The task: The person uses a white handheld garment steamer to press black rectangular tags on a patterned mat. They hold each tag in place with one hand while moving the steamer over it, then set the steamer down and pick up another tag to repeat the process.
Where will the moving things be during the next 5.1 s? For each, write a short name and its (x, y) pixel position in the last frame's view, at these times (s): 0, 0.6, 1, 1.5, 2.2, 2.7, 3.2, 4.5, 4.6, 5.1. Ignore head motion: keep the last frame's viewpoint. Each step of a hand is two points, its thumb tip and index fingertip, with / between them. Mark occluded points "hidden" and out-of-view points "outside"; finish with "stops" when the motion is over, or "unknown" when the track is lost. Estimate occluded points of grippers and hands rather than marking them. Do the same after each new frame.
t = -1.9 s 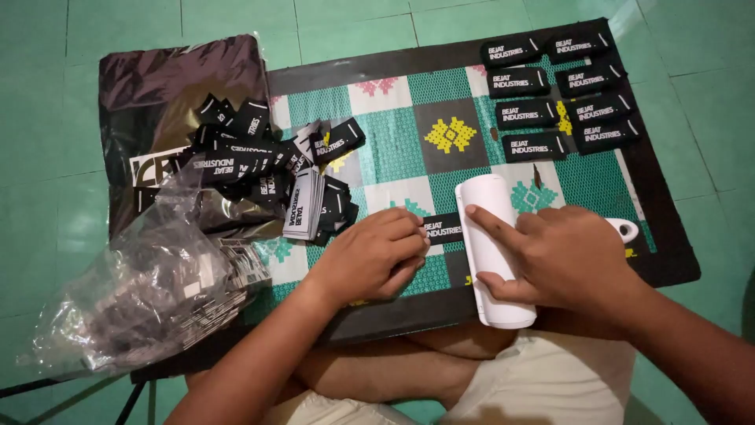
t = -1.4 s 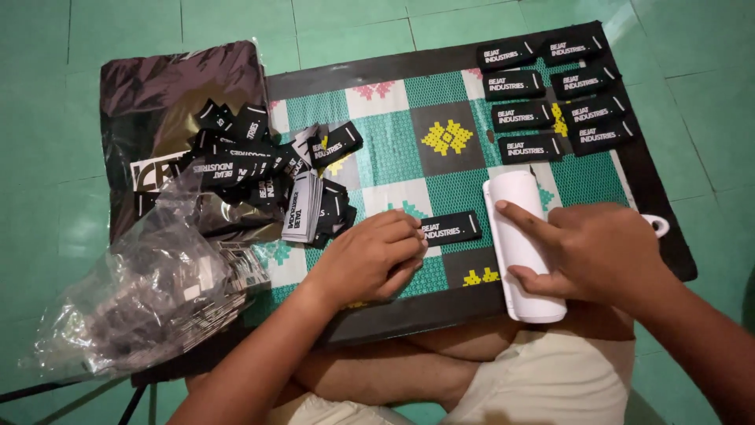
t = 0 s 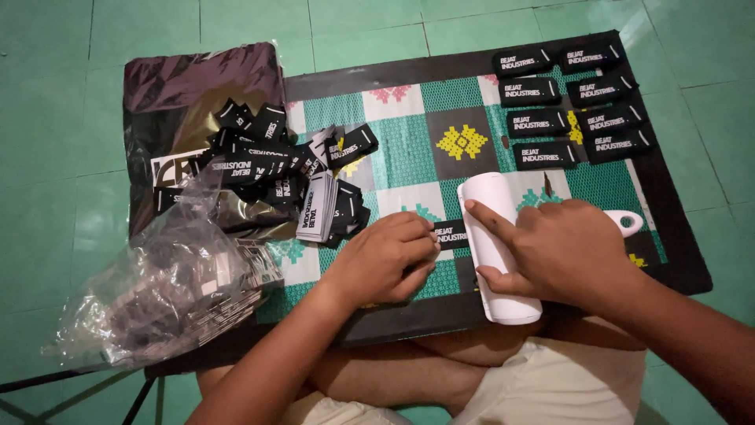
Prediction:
white handheld roller (steamer): (506, 248) (515, 248) (532, 247) (486, 251) (491, 251) (503, 251) (513, 252) (493, 252) stops
right hand: (482, 272)/(474, 204) (495, 271)/(483, 204) (514, 270)/(502, 201) (470, 271)/(455, 203) (465, 275)/(458, 205) (481, 275)/(473, 207) (493, 274)/(481, 205) (478, 277)/(463, 206) (470, 274)/(455, 206) (468, 276)/(459, 205)

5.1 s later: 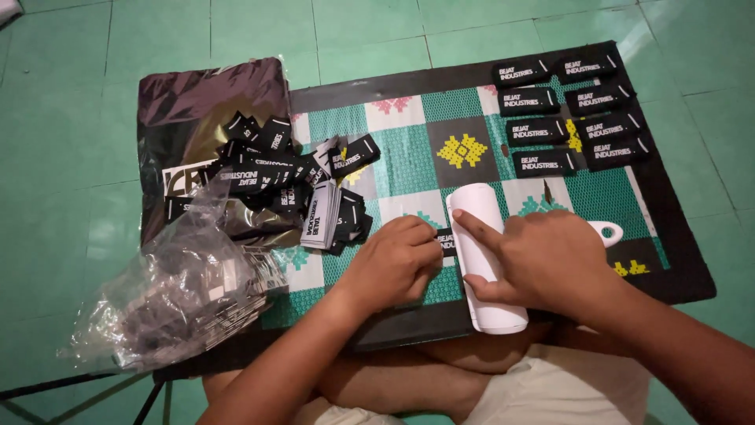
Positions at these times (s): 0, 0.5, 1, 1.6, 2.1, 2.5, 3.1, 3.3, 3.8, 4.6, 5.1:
white handheld roller (steamer): (492, 257) (504, 257) (517, 256) (544, 255) (490, 258) (496, 255) (508, 254) (520, 253) (548, 251) (485, 258) (487, 256)
black rectangular printed tag: (448, 242) (456, 242) (462, 241) (464, 242) (445, 244) (450, 243) (459, 242) (461, 242) (464, 241) (443, 243) (445, 242)
left hand: (432, 257)/(428, 263) (429, 257)/(428, 262) (437, 257)/(429, 260) (435, 259)/(432, 262) (439, 260)/(429, 263) (436, 257)/(426, 263) (431, 260)/(428, 263) (429, 262)/(429, 264) (433, 284)/(439, 264) (438, 268)/(428, 269) (441, 263)/(427, 263)
right hand: (468, 282)/(459, 212) (482, 283)/(469, 213) (499, 281)/(482, 212) (527, 280)/(516, 210) (473, 282)/(460, 212) (474, 278)/(464, 210) (486, 278)/(472, 211) (499, 277)/(489, 210) (531, 272)/(520, 202) (464, 280)/(451, 215) (464, 279)/(451, 212)

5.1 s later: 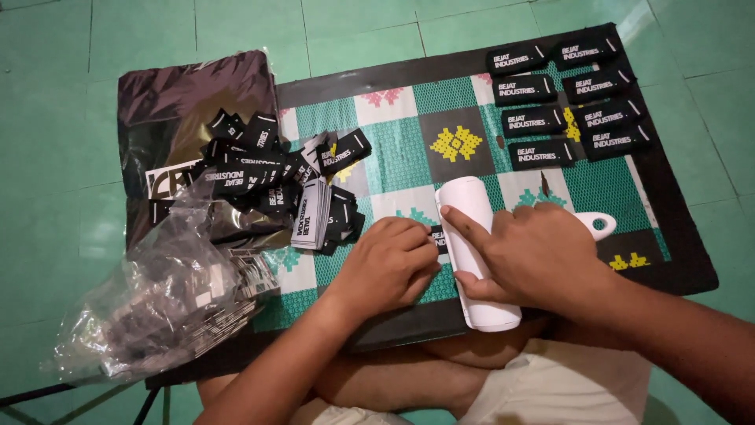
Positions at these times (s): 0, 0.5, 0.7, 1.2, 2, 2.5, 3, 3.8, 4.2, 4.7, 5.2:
white handheld roller (steamer): (485, 253) (493, 253) (499, 252) (507, 253) (515, 254) (530, 253) (541, 249) (498, 251) (502, 251) (518, 254) (534, 261)
black rectangular printed tag: (441, 240) (449, 239) (451, 238) (456, 237) stops
right hand: (461, 276)/(447, 208) (469, 278)/(460, 208) (474, 277)/(466, 208) (486, 276)/(473, 210) (494, 274)/(482, 210) (509, 274)/(502, 207) (526, 267)/(538, 191) (468, 261)/(483, 195) (473, 265)/(486, 198) (488, 265)/(502, 201) (511, 272)/(522, 206)

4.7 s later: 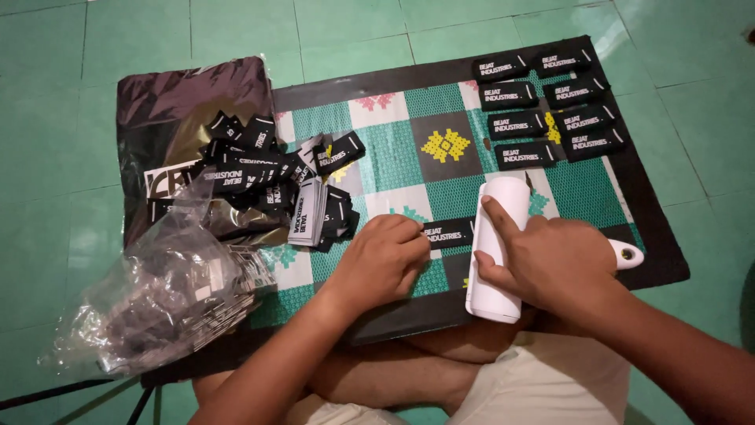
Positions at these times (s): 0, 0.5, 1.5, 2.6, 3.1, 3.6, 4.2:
white handheld roller (steamer): (505, 249) (520, 255) (490, 253) (517, 259) (483, 238) (469, 235) (492, 232)
black rectangular printed tag: (448, 234) (450, 233) (446, 235) (450, 233) (438, 235) (431, 237) (446, 235)
right hand: (477, 260)/(489, 200) (499, 267)/(508, 204) (462, 260)/(477, 200) (496, 265)/(509, 207) (463, 254)/(451, 194) (447, 248)/(431, 196) (473, 248)/(456, 194)

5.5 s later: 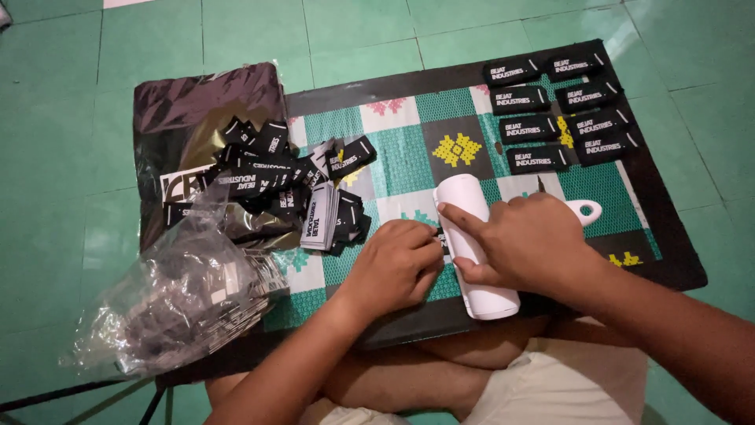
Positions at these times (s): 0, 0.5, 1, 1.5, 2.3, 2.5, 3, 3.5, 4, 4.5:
white handheld roller (steamer): (483, 246) (493, 245) (511, 243) (527, 243) (529, 242) (532, 242) (540, 198) (416, 158) (409, 152) (408, 150)
black rectangular printed tag: (444, 242) (451, 240) (460, 240) stops
right hand: (459, 260)/(442, 207) (471, 260)/(457, 208) (491, 259)/(476, 206) (510, 259)/(494, 201) (502, 261)/(495, 202) (515, 258)/(501, 200) (543, 204)/(532, 140) (415, 153)/(396, 110) (429, 149)/(426, 126) (485, 251)/(486, 245)

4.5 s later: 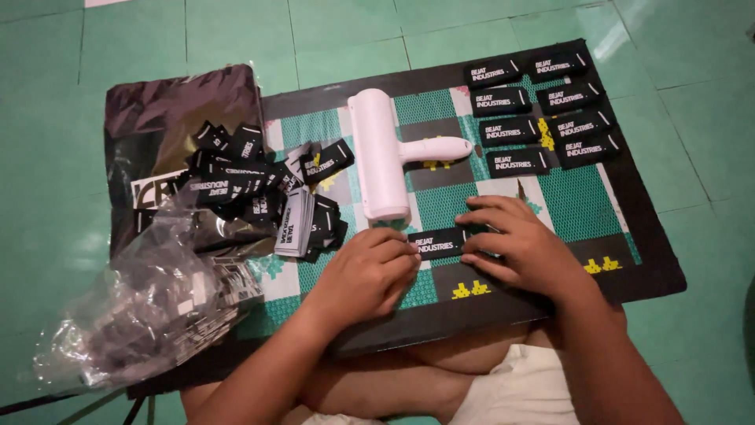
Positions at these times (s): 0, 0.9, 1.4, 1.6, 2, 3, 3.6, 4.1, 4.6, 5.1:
black rectangular printed tag: (439, 243) (458, 252) (473, 248) stops
left hand: (417, 268)/(413, 265) (424, 293)/(415, 271) (450, 265)/(443, 256) (457, 263)/(451, 259) (459, 263)/(452, 261) (460, 261)/(454, 262) (454, 264)/(448, 265) (452, 264)/(450, 263) (448, 188)/(460, 169) (436, 159)/(443, 155)
right hand: (464, 256)/(465, 251) (484, 262)/(488, 251) (496, 259)/(500, 250) (498, 260)/(500, 250) (504, 256)/(513, 253) (500, 255)/(504, 252) stops

